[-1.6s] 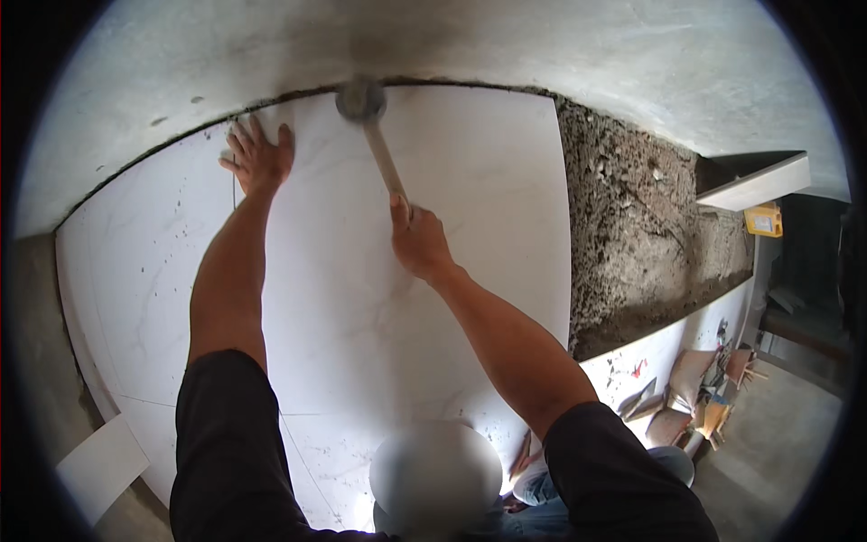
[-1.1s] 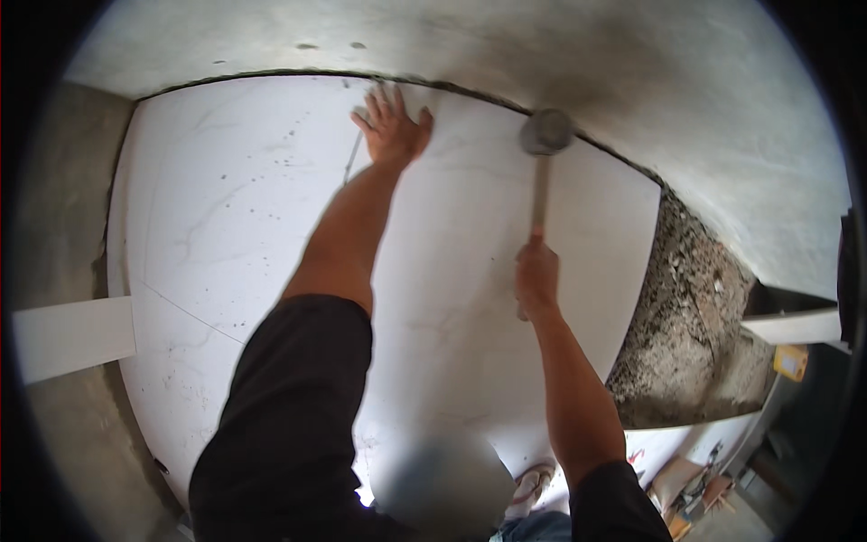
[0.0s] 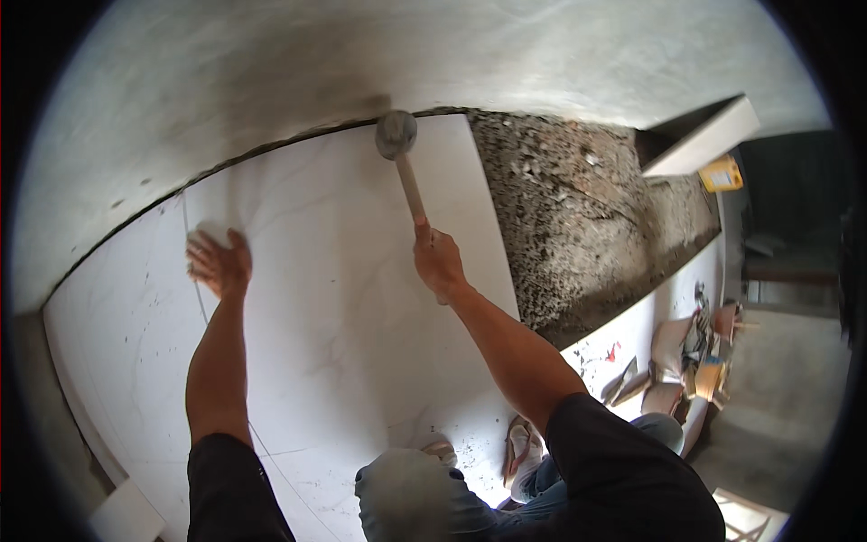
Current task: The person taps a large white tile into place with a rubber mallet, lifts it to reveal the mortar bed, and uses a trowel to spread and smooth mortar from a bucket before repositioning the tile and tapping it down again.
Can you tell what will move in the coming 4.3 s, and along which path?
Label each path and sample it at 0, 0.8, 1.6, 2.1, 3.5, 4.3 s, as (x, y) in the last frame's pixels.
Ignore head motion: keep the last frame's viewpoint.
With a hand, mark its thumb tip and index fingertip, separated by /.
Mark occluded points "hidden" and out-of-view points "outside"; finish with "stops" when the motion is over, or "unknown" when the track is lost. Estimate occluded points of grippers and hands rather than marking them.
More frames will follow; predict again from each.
rubber mallet with wooden handle: (402, 161) (424, 248) (575, 250) (400, 309) (460, 361) (480, 371)
left hand: (229, 231)/(196, 231) (283, 281)/(282, 255) (511, 395)/(530, 370) (361, 411)/(346, 373) (366, 389)/(337, 372) (345, 358)/(323, 333)
right hand: (420, 218)/(415, 255) (422, 307)/(414, 300) (557, 334)/(529, 339) (448, 371)/(454, 374) (475, 387)/(486, 388) (483, 378)/(491, 378)

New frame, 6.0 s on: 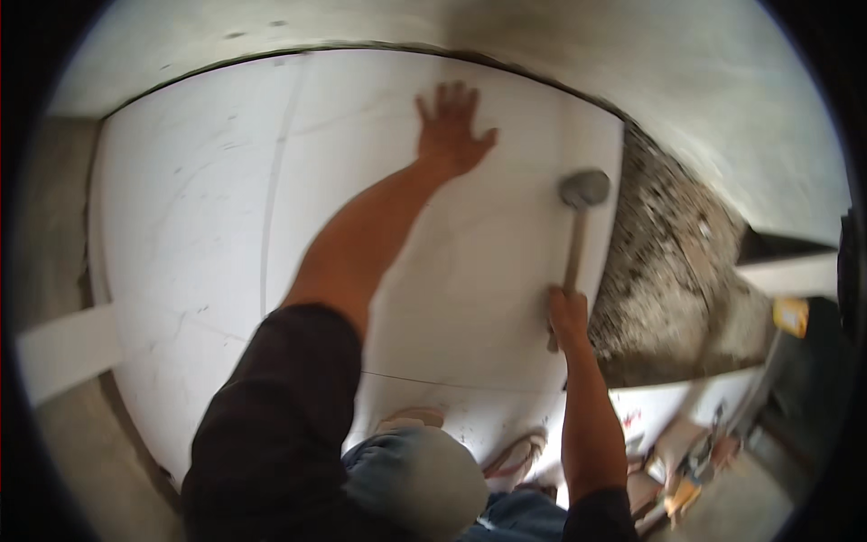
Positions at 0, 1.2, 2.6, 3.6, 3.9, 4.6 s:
rubber mallet with wooden handle: (580, 217) (561, 200) (567, 183) (616, 199) (601, 210) (571, 218)
left hand: (482, 132)/(463, 89) (346, 88)/(305, 78) (354, 95)/(312, 84) (339, 156)/(301, 136) unknown
right hand: (556, 286)/(552, 302) (563, 256)/(548, 278) (575, 239)/(550, 269) (574, 266)/(546, 300) (560, 260)/(539, 287) (526, 280)/(518, 304)

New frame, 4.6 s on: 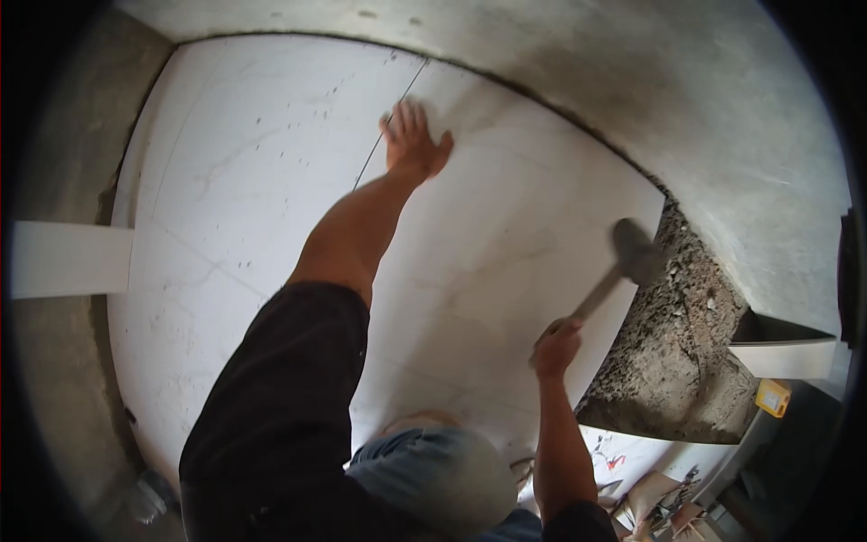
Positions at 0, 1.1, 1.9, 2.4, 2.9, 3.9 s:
rubber mallet with wooden handle: (616, 274) (666, 243) (643, 236) (647, 233) (660, 219) (594, 303)
left hand: (445, 146)/(414, 115) (434, 136)/(409, 106) (529, 314)/(541, 274) (530, 314)/(540, 274) (521, 285)/(529, 243) unknown
right hand: (570, 317)/(553, 337) (629, 281)/(596, 297) (631, 273)/(606, 291) (629, 278)/(604, 298) (634, 264)/(610, 284) (565, 343)/(542, 366)

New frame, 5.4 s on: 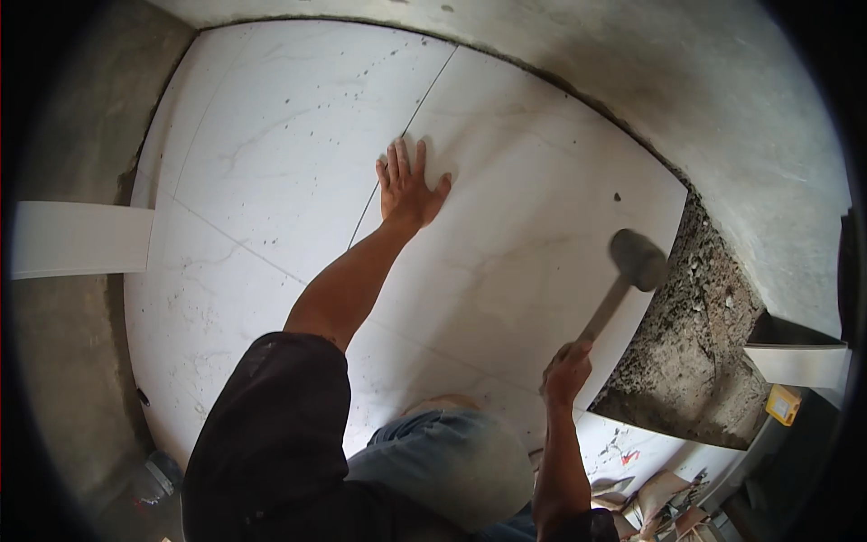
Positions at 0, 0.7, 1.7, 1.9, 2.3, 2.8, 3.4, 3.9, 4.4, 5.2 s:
rubber mallet with wooden handle: (622, 286) (600, 275) (597, 406) (601, 380) (570, 280) (576, 283) (556, 281) (542, 284) (536, 238) (552, 254)
left hand: (447, 173)/(418, 138) (382, 294)/(355, 263) (410, 312)/(403, 277) (359, 285)/(331, 257) (429, 300)/(399, 266) (428, 303)/(401, 268) (454, 327)/(464, 283) (461, 343)/(485, 311) (499, 382)/(523, 359) (396, 279)/(369, 243)
right hand: (579, 338)/(554, 359) (564, 338)/(544, 358) (582, 455)/(575, 457) (593, 422)/(599, 421) (553, 342)/(559, 352) (548, 345)/(548, 359) (534, 334)/(537, 345) (559, 327)/(567, 342) (551, 311)/(559, 316) (537, 299)/(541, 312)

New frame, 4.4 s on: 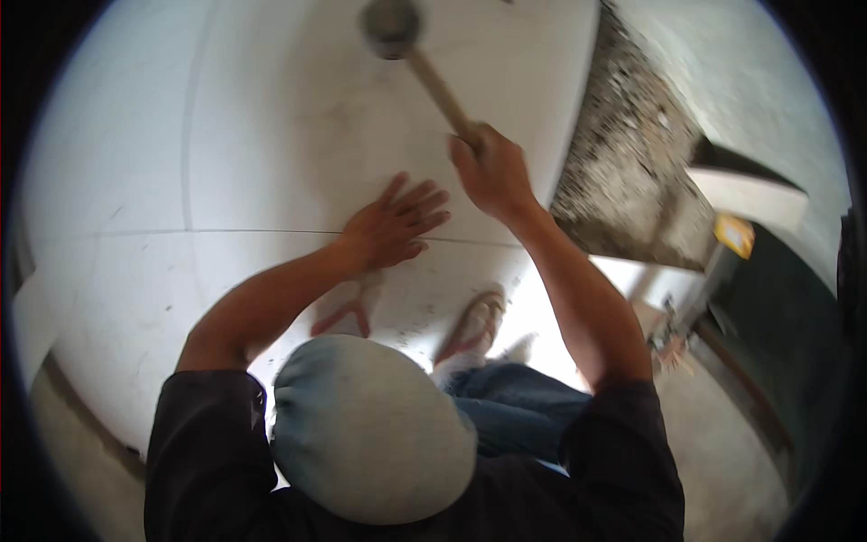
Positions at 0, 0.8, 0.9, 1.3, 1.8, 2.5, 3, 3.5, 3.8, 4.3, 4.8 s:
rubber mallet with wooden handle: (416, 61) (443, 78) (463, 86) (442, 64) (456, 14) (454, 37) (462, 26) (493, 50) (451, 102) (445, 106) (464, 141)
left hand: (422, 250)/(442, 215) (260, 173)/(217, 147) (263, 162)/(221, 135) (272, 96)/(232, 66) (296, 9)/outside outside unknown
right hand: (458, 143)/(471, 149) (437, 135)/(447, 151) (433, 135)/(441, 152) (431, 125)/(443, 141) (441, 75)/(448, 95) (441, 89)/(453, 106) (436, 73)/(450, 92) (445, 79)/(457, 102) (454, 123)/(465, 141) (463, 146)/(470, 158) (464, 160)/(470, 170)

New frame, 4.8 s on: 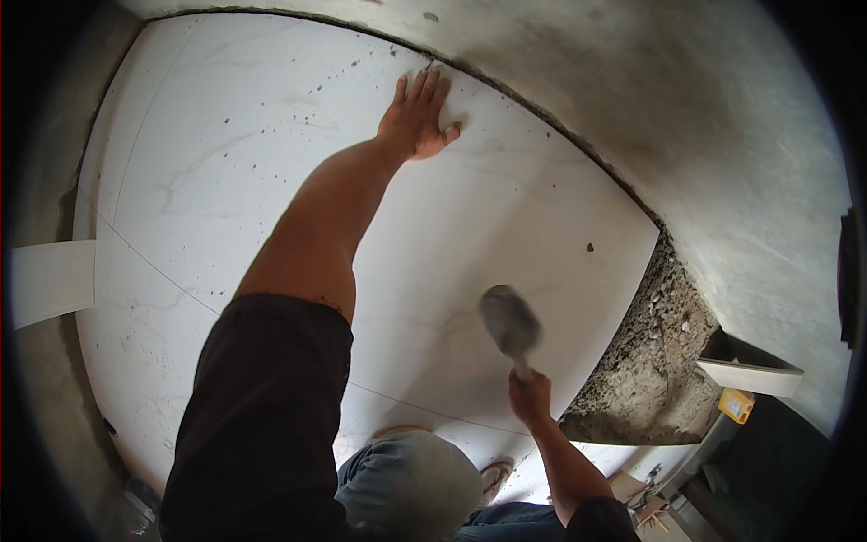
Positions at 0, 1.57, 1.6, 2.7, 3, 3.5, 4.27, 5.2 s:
rubber mallet with wooden handle: (518, 351) (556, 357) (547, 352) (549, 341) (544, 330) (545, 315) (526, 348) (503, 363)
left hand: (458, 123)/(447, 78) (443, 167)/(415, 126) (445, 166)/(417, 125) (515, 244)/(513, 203) (505, 238)/(495, 200) (349, 361)/(307, 338) (551, 200)/(546, 156) (563, 189)/(575, 157)
right hand: (514, 368)/(516, 374) (512, 373)/(510, 391) (513, 375)/(512, 392) (526, 378)/(519, 395) (516, 376)/(518, 391) (518, 370)/(518, 382) (499, 398)/(495, 412) (487, 415)/(472, 423)

